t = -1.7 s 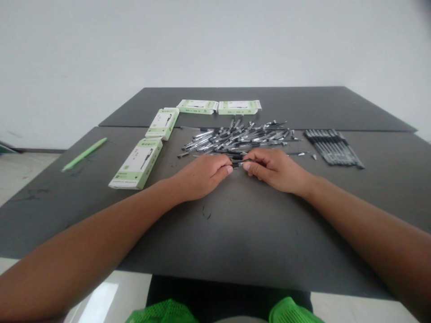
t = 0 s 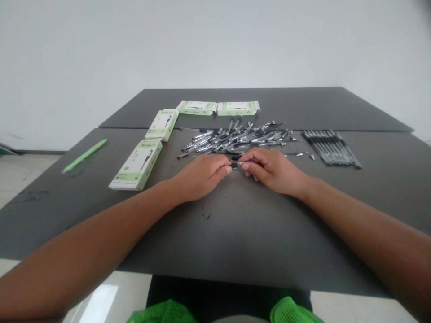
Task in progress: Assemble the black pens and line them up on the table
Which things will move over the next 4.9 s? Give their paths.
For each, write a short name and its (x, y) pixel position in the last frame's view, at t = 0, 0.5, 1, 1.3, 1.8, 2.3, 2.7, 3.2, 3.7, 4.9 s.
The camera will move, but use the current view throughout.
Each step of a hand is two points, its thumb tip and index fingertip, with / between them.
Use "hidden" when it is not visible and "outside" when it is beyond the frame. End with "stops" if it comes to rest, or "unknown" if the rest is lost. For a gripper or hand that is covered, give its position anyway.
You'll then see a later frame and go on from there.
black gel pen: (229, 163) (229, 163) (228, 163) (229, 166) (232, 163) (246, 154) (262, 142) (281, 132) (320, 121) hidden
right hand: (243, 166)/(241, 167) (243, 165)/(241, 168) (242, 164)/(242, 169) (239, 169)/(240, 168) (240, 167)/(242, 163) (252, 148)/(255, 150) (270, 128)/(275, 138) (285, 119)/(295, 129) (318, 107)/(322, 110) (351, 141)/(348, 142)

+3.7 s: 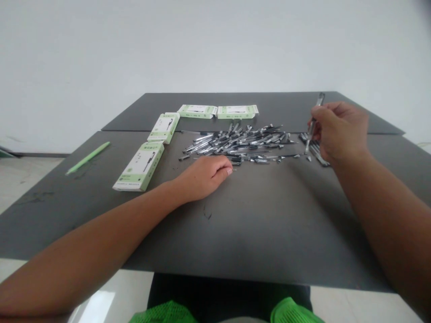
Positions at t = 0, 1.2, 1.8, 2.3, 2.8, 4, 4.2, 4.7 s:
black gel pen: (314, 124) hidden hidden hidden hidden (349, 151) stops
left hand: (231, 170)/(231, 174) (232, 172)/(231, 174) (231, 172)/(230, 174) (231, 172)/(230, 174) (231, 171)/(230, 174) (220, 164)/(224, 166) (220, 165)/(223, 166) (218, 162)/(222, 159)
right hand: (312, 111)/(316, 114) (345, 143)/(342, 143) (344, 142)/(343, 144) (342, 140)/(342, 143) unknown

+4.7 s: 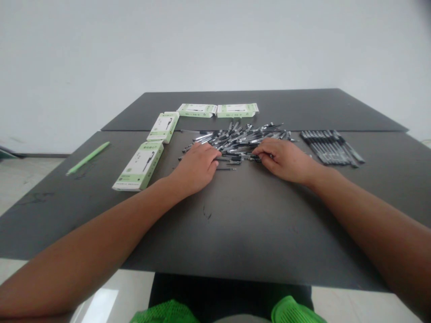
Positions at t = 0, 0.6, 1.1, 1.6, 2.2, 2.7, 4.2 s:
right hand: (263, 156)/(253, 159) (262, 157)/(253, 159) (262, 157)/(252, 159) (262, 158)/(252, 159) (261, 158)/(251, 159) (261, 159)/(251, 159) (245, 184)/(230, 187)

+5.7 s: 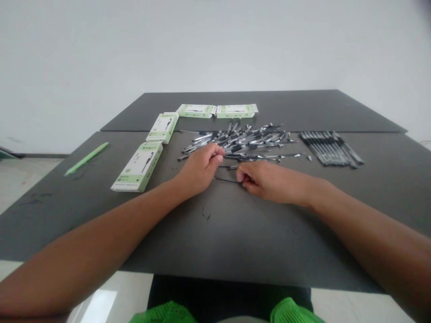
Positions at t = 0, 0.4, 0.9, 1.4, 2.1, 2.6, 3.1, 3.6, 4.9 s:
thin black ink refill: (233, 181) (234, 177) (238, 170) (239, 162) (242, 151) (261, 142) (268, 139) (265, 140) (256, 143)
right hand: (248, 185)/(242, 186) (248, 183)/(243, 181) (250, 176)/(248, 173) (245, 169)/(247, 167) (255, 138)/(264, 151) (278, 124)/(284, 139) (283, 121)/(289, 138) (281, 124)/(288, 139) (272, 129)/(278, 143)

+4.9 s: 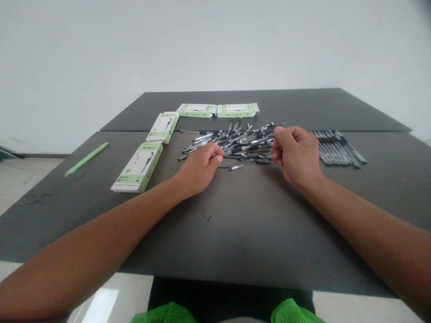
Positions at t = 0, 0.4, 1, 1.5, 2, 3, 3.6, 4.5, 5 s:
right hand: (274, 128)/(281, 142) (270, 130)/(277, 145) (266, 133)/(271, 147) (273, 127)/(267, 144) (274, 126)/(266, 144) (271, 146)/(265, 144) (277, 142)/(271, 140) (295, 144)/(296, 150) (294, 153)/(296, 160)

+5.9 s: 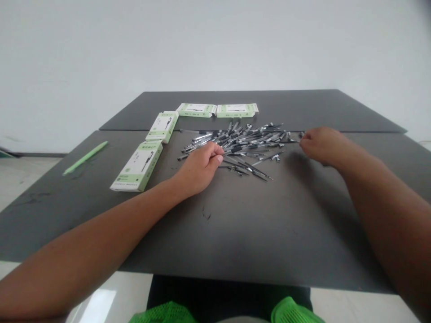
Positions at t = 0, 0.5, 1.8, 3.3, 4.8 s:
left hand: (221, 158)/(222, 156) (221, 158)/(222, 156) (222, 158)/(222, 156) (224, 161)/(227, 160) (226, 163)/(230, 159)
right hand: (305, 143)/(304, 151) (287, 146)/(284, 150) (284, 155)/(281, 152) (253, 163)/(260, 151) (247, 159)/(250, 157)

